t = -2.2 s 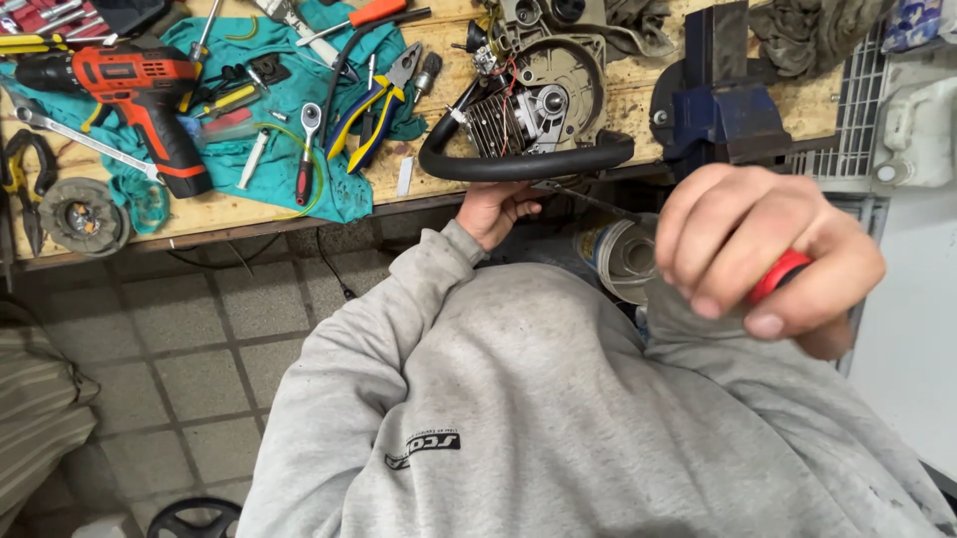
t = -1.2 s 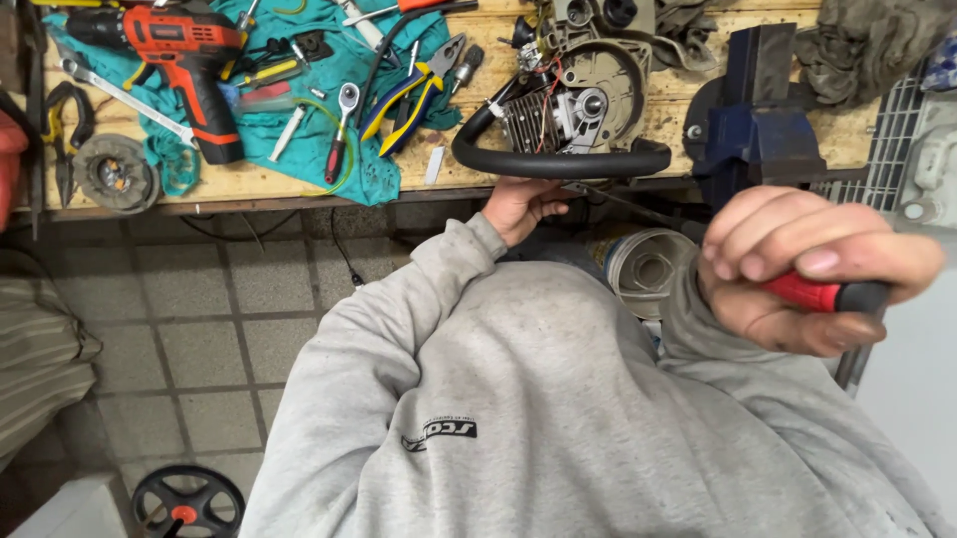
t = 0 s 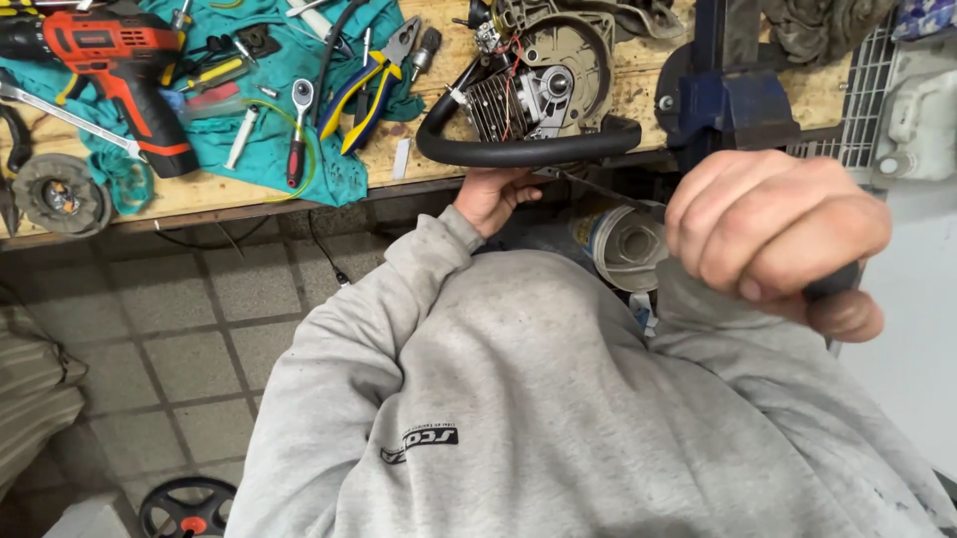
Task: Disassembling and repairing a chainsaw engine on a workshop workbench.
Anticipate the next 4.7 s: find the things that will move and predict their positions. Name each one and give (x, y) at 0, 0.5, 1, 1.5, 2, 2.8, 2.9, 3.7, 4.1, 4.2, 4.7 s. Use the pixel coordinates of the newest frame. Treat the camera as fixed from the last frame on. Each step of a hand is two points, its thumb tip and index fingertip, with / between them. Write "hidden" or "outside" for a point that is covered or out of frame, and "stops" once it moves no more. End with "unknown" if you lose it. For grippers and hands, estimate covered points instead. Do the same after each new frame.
red and black handled screwdriver: (733, 236) (733, 236) (737, 233) (732, 254) (729, 254) (729, 258) (730, 256) (719, 260) (717, 256) (720, 249) (732, 256)
right hand: (830, 299)/(762, 295) (862, 309)/(777, 248) (808, 290)/(753, 283) (782, 323)/(803, 260) (851, 345)/(800, 285) (879, 409)/(779, 343) (771, 330)/(782, 319) (781, 364)/(746, 351) (772, 326)/(787, 258) (822, 333)/(786, 255) (813, 345)/(757, 351)

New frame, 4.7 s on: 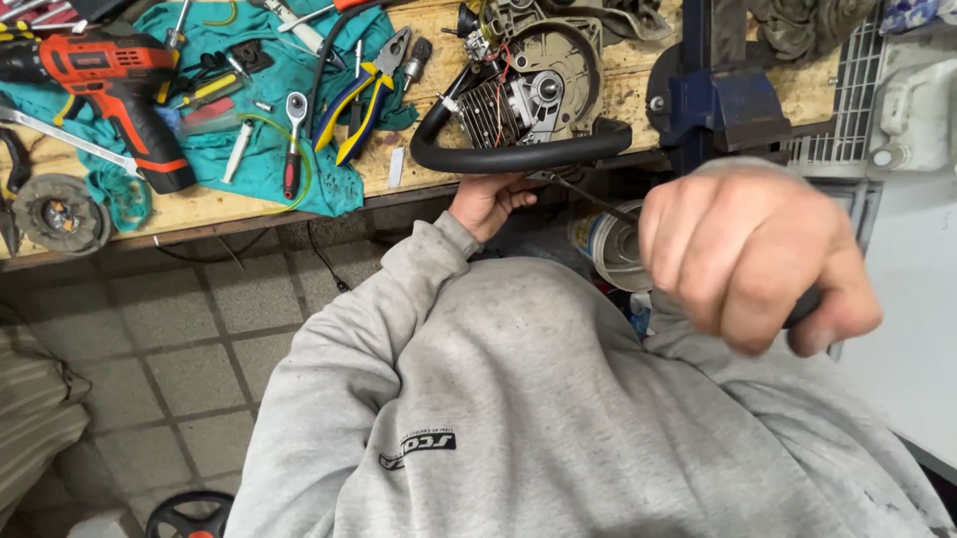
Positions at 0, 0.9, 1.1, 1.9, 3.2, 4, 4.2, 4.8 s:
red and black handled screwdriver: (712, 254) (706, 261) (716, 254) (725, 228) (717, 248) (703, 265) (717, 259) (709, 246)
right hand: (794, 338)/(741, 347) (824, 324)/(733, 345) (825, 304)/(743, 334) (824, 328)/(744, 308) (764, 302)/(764, 248) (744, 354)/(715, 339) (808, 351)/(771, 258) (782, 326)/(743, 330)

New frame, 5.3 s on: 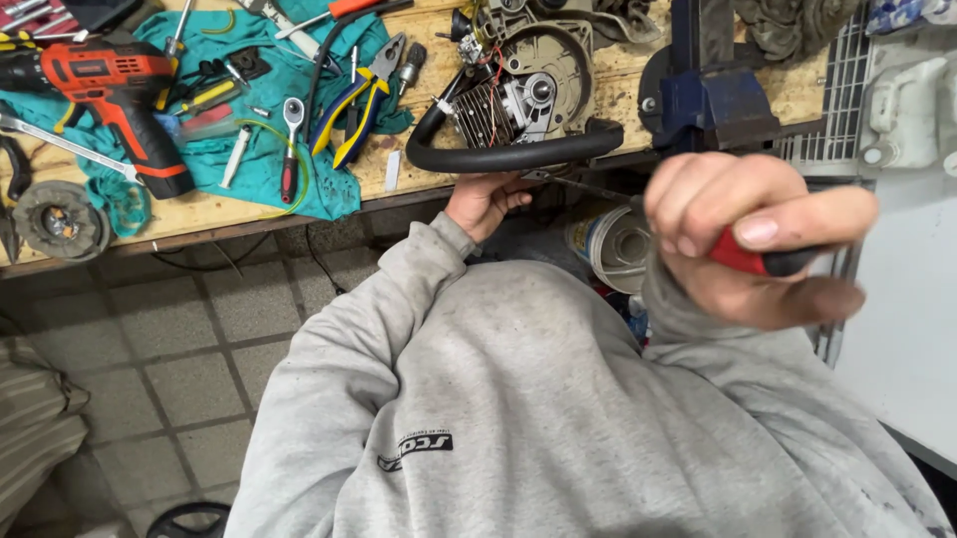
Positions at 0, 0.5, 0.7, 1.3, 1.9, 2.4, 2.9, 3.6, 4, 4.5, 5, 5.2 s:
red and black handled screwdriver: (709, 230) (680, 256) (681, 263) (701, 240) (700, 250) (697, 241) (696, 235) (706, 220) (705, 216) (693, 247) (704, 233) (709, 237)
right hand: (847, 291)/(752, 240) (744, 329)/(693, 327) (750, 332)/(721, 267) (809, 338)/(719, 328) (784, 299)/(702, 289) (790, 313)/(731, 243) (788, 302)/(695, 324) (712, 280)/(774, 238) (802, 261)/(750, 256) (701, 306)/(709, 288) (774, 307)/(752, 250) (826, 325)/(780, 226)

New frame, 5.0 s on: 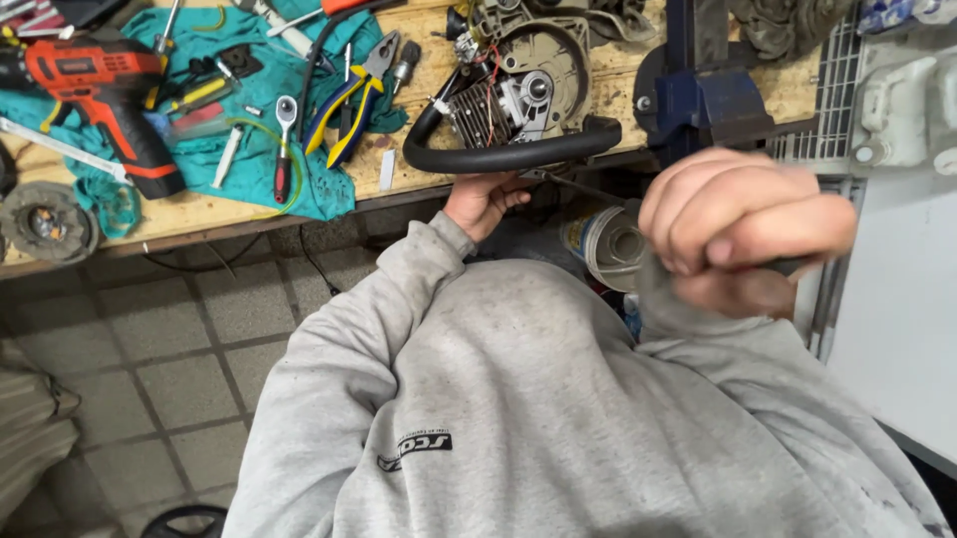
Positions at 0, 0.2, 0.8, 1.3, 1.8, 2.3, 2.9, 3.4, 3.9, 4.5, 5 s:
right hand: (773, 305)/(751, 250) (825, 324)/(778, 225) (770, 306)/(717, 316) (730, 311)/(730, 298) (808, 326)/(738, 287) (812, 360)/(716, 342) (812, 309)/(743, 262) (753, 274)/(714, 283) (765, 273)/(720, 268) (806, 305)/(768, 239) (795, 303)/(743, 318)

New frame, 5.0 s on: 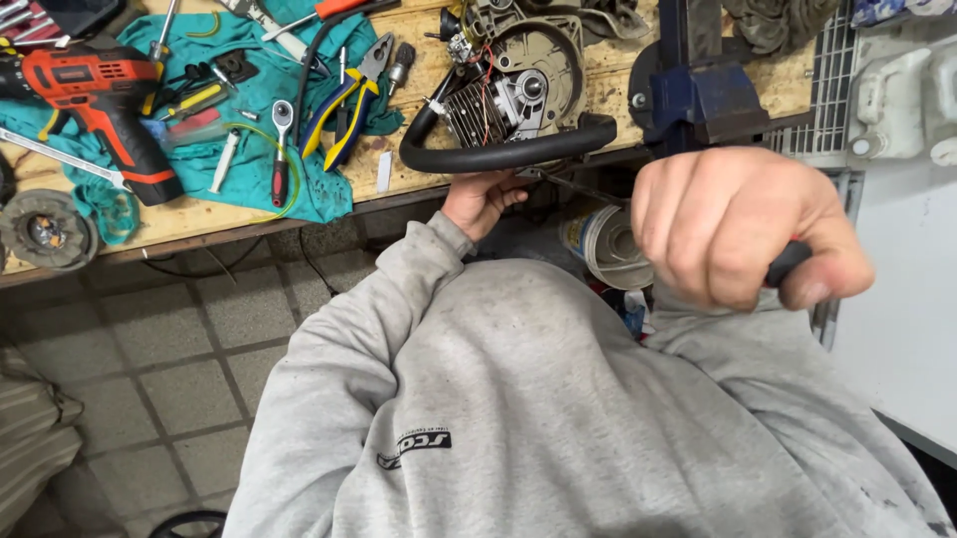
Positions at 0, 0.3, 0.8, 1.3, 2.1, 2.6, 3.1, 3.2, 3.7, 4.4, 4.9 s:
red and black handled screwdriver: (703, 232) (695, 227) (691, 209) (688, 235) (695, 227) (685, 228) (702, 216) (698, 220) (690, 231) stops
right hand: (785, 291)/(735, 308) (793, 275)/(735, 231) (777, 254)/(708, 287) (797, 297)/(744, 220) (797, 275)/(744, 234) (760, 273)/(696, 292) (804, 244)/(749, 213) (763, 258)/(730, 191) (766, 280)/(704, 275) (758, 283)/(710, 306) (814, 276)/(717, 238)

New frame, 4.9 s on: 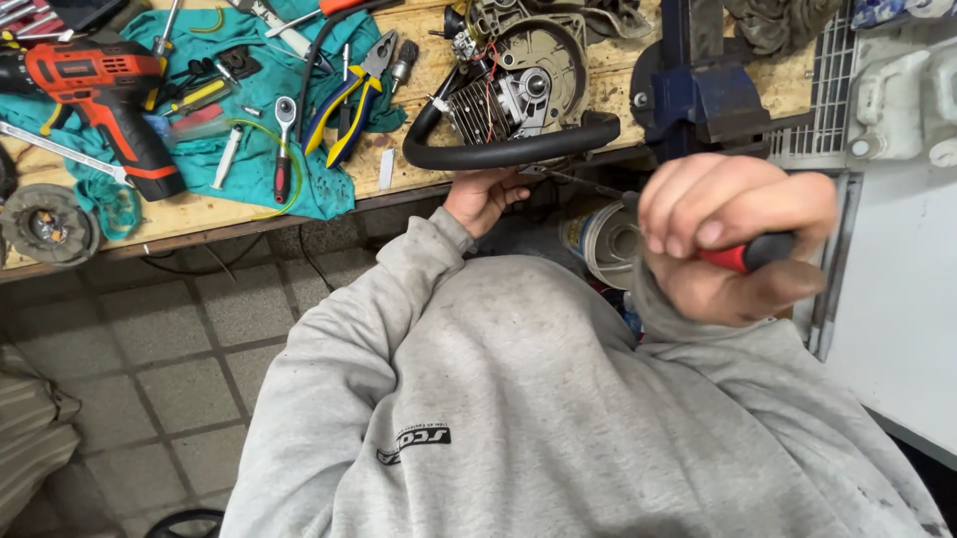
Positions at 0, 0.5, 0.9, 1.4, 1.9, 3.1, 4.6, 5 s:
right hand: (818, 274)/(720, 236) (757, 268)/(698, 287) (798, 275)/(755, 211) (747, 258)/(714, 264) (761, 254)/(694, 248) (749, 268)/(702, 267) (738, 290)/(668, 276) (776, 247)/(726, 232)

